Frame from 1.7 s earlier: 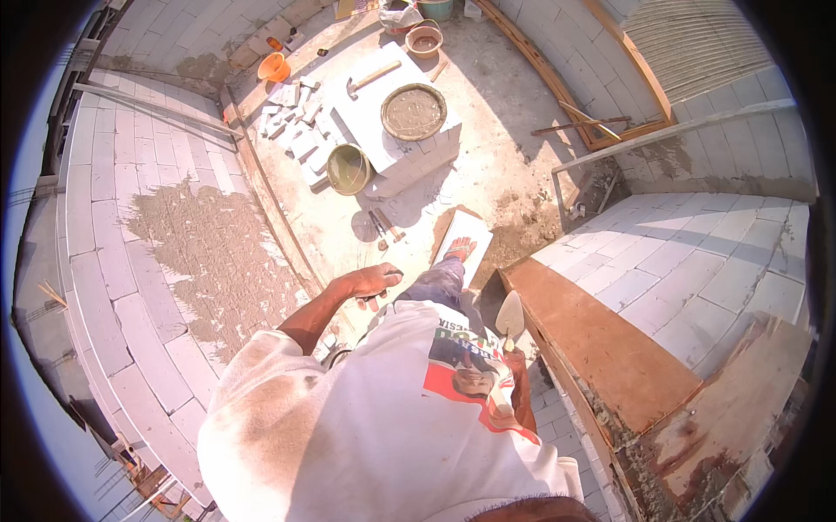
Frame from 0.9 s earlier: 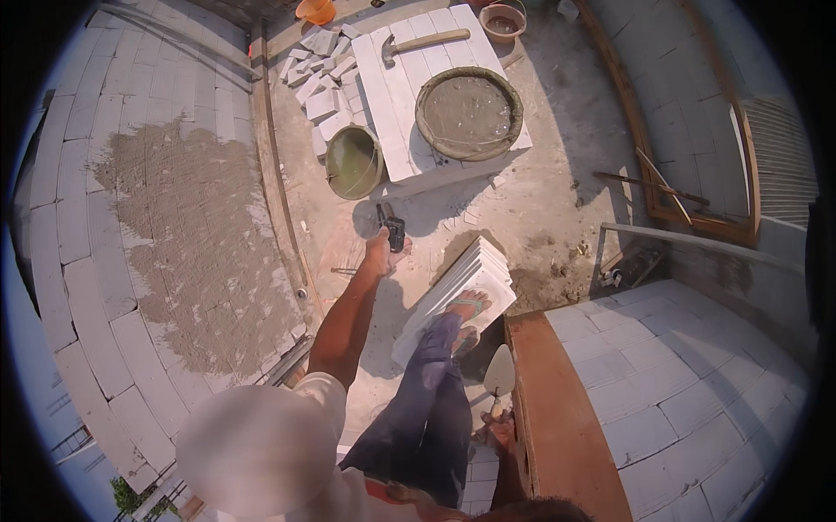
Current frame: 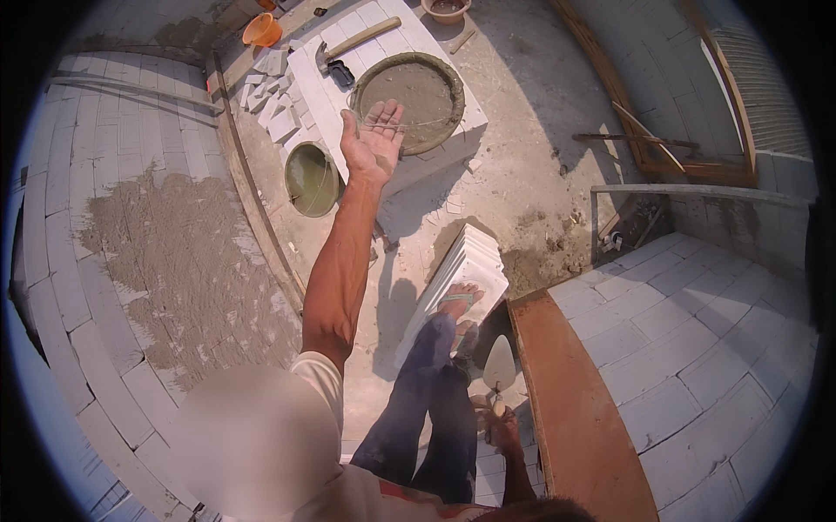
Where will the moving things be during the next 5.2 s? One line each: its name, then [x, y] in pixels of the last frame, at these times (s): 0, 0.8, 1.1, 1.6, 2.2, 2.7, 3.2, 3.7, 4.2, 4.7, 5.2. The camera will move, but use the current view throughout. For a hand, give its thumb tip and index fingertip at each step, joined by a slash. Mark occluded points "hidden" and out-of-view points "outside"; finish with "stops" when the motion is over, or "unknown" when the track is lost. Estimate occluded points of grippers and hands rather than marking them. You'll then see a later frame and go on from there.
mortar bucket with wire handle: [408, 104] [462, 303] [489, 419] [493, 479] [505, 496] [488, 405] [451, 355] [486, 398] [504, 478] [497, 508] [510, 500]
trowel with wooden handle: [498, 373] [495, 434] [527, 475] [507, 493] [480, 513] outside hidden hidden [503, 516] [495, 509] [486, 501]
left hand: [342, 110]/[377, 108] [465, 324]/[451, 321] [484, 484]/[469, 483] outside outside [537, 463]/[499, 467] [508, 372]/[476, 392] [536, 442]/[491, 442] outside outside outside
right hand: [485, 412]/[489, 414] [477, 465]/[485, 463] [501, 503]/[503, 500] [460, 491]/[472, 481] outside/[482, 512] outside unknown

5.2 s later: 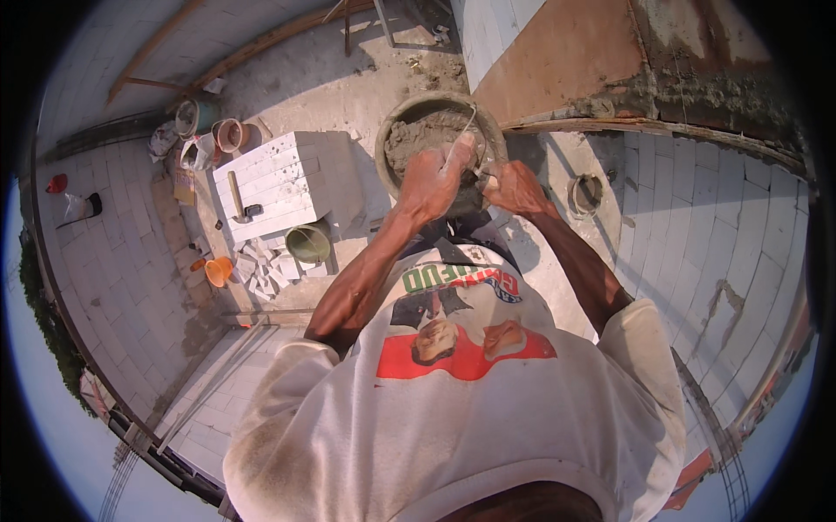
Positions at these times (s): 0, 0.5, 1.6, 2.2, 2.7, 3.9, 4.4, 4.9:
mortar bucket with wire handle: [440, 154] [403, 147] [393, 166] [449, 179] [474, 178] [469, 185] [475, 184] [474, 180]
trowel with wooden handle: [470, 176] [470, 163] hidden [430, 135] [447, 142] [532, 164] [508, 192] [495, 196]
left hand: [469, 136]/[456, 170] [348, 115]/[383, 149] [382, 152]/[392, 157] [449, 195]/[445, 191] [450, 215]/[411, 192] [446, 218]/[441, 209] [452, 217]/[447, 201] [451, 215]/[444, 198]
right hand: [486, 186]/[488, 175] [510, 200]/[510, 188] [798, 295]/[802, 234] [454, 176]/[462, 158] [471, 204]/[482, 181] [554, 183]/[556, 177] [532, 204]/[539, 193] [521, 215]/[521, 199]

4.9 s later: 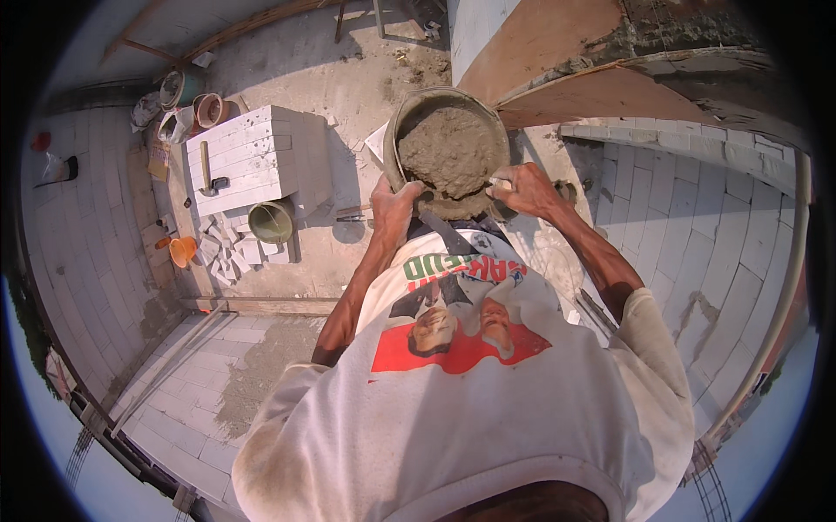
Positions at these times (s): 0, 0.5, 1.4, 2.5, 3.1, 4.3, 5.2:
mortar bucket with wire handle: [447, 153] [432, 149] [447, 146] [455, 149] [450, 140] [464, 150] [459, 147]
trowel with wooden handle: [468, 172] [498, 150] hidden [468, 173] [492, 163] [540, 131] [471, 165]
left hand: [418, 186]/[414, 169] [414, 175]/[409, 155] [418, 173]/[414, 156] [427, 180]/[422, 160] [422, 173]/[416, 156] [430, 171]/[427, 155] [429, 178]/[424, 159]
right hand: [495, 193]/[496, 179] [558, 209]/[561, 185] unknown

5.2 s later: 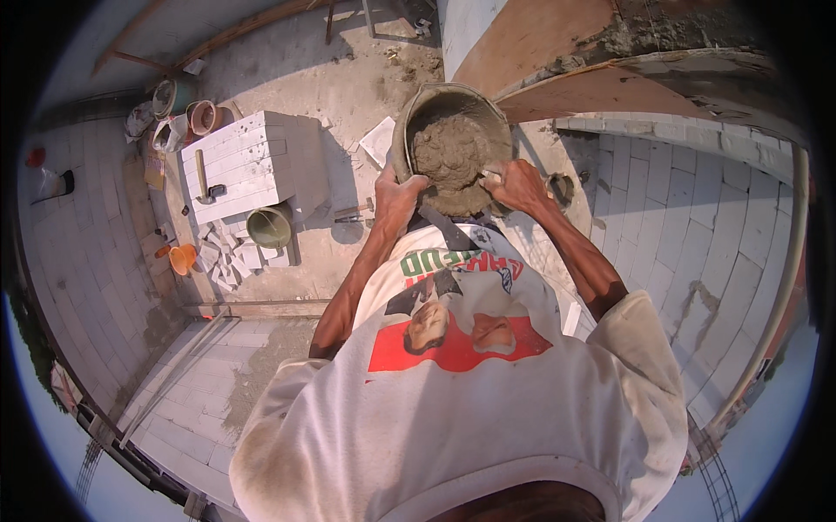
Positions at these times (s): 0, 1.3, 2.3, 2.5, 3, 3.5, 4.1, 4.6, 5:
mortar bucket with wire handle: [452, 147] [451, 147] [459, 159] [458, 158] [450, 144] [439, 154] [445, 140] [442, 127] [423, 106]
trowel with wooden handle: [465, 164] hidden [498, 164] [479, 177] [466, 168] [493, 146] hidden [529, 69] [464, 103]
left hand: [423, 179]/[418, 160] [417, 175]/[413, 154] [426, 179]/[423, 159] [424, 181]/[421, 163] [422, 158]/[417, 150] [420, 161]/[413, 152] [411, 165]/[407, 145] [411, 136]/[405, 126] [402, 105]/[389, 97]

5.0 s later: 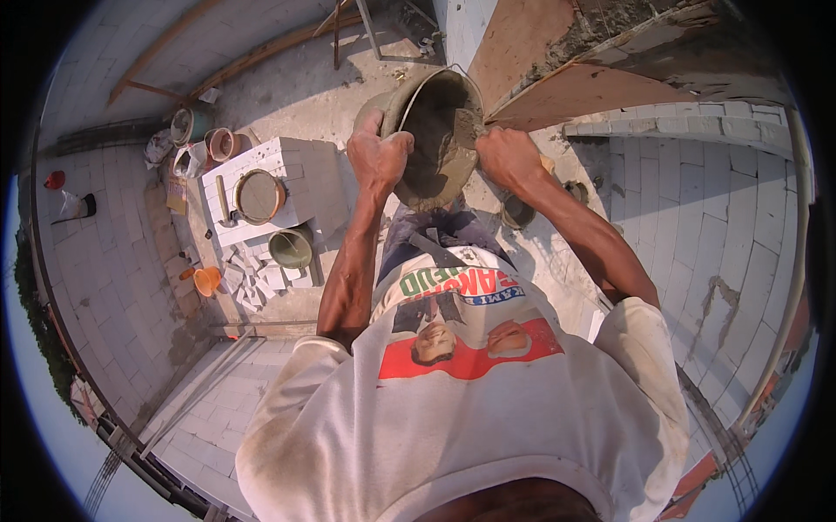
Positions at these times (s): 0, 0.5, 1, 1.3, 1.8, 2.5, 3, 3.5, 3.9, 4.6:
mortar bucket with wire handle: [426, 137] [428, 129] [402, 96] [377, 108] [418, 121] [430, 104] [422, 94] [427, 92] [419, 81] [371, 75]
trowel with wooden handle: [469, 128] [439, 165] [430, 130] [444, 29] hidden [483, 105] [505, 102] [446, 132] [430, 135] outside
left hand: [405, 137]/[392, 130] [385, 129]/[387, 108] [342, 116]/[331, 80] [328, 115]/[319, 85] [374, 121]/[371, 96] [389, 95]/[400, 67] [381, 104]/[378, 89] [367, 101]/[372, 81] [357, 96]/[354, 63] [308, 103]/[294, 64]
right hand: [489, 157]/[493, 155] [466, 181]/[465, 166] [483, 179]/[485, 160] [640, 201]/[624, 147] unknown

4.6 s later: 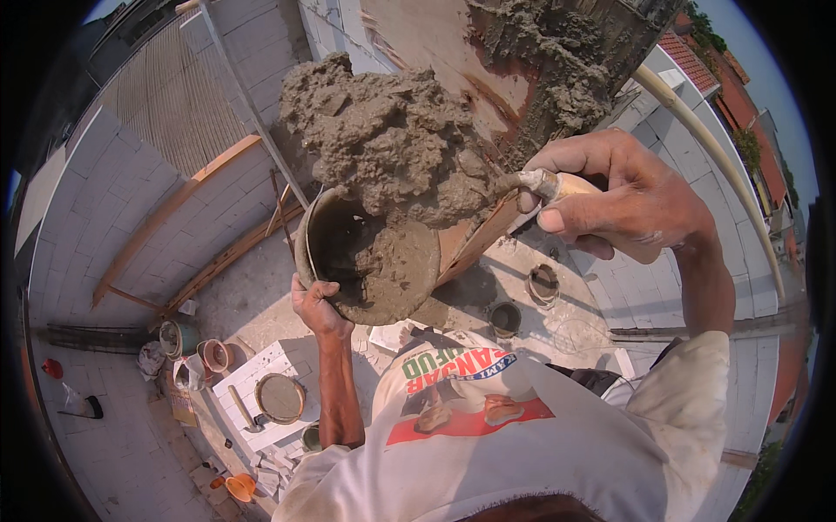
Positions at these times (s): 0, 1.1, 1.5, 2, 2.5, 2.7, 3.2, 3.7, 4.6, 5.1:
mortar bucket with wire handle: [368, 256] [418, 253] [417, 253] [412, 249] [389, 236] [372, 255] [411, 260] [424, 245] [407, 242] [410, 239]
trowel with wooden handle: [436, 159] [458, 234] [452, 272] [426, 288] [423, 246] [427, 177] [622, 36] [457, 242] [444, 263] [417, 273]
left hand: [333, 286]/[311, 259] [390, 260]/[384, 248] [391, 270]/[380, 265] [375, 270]/[370, 251] [341, 273]/[324, 250] [337, 277]/[319, 248] [375, 276]/[362, 255] [393, 257]/[383, 233] [386, 268]/[375, 264] [370, 268]/[364, 254]
right hand: [551, 224]/[538, 219] [483, 266]/[482, 256] [482, 264]/[482, 256] [450, 304]/[452, 296] [483, 285]/[483, 265] [535, 228]/[521, 217] [682, 51]/[655, 65] [491, 278]/[493, 263] [463, 259]/[461, 255] [447, 291]/[442, 278]

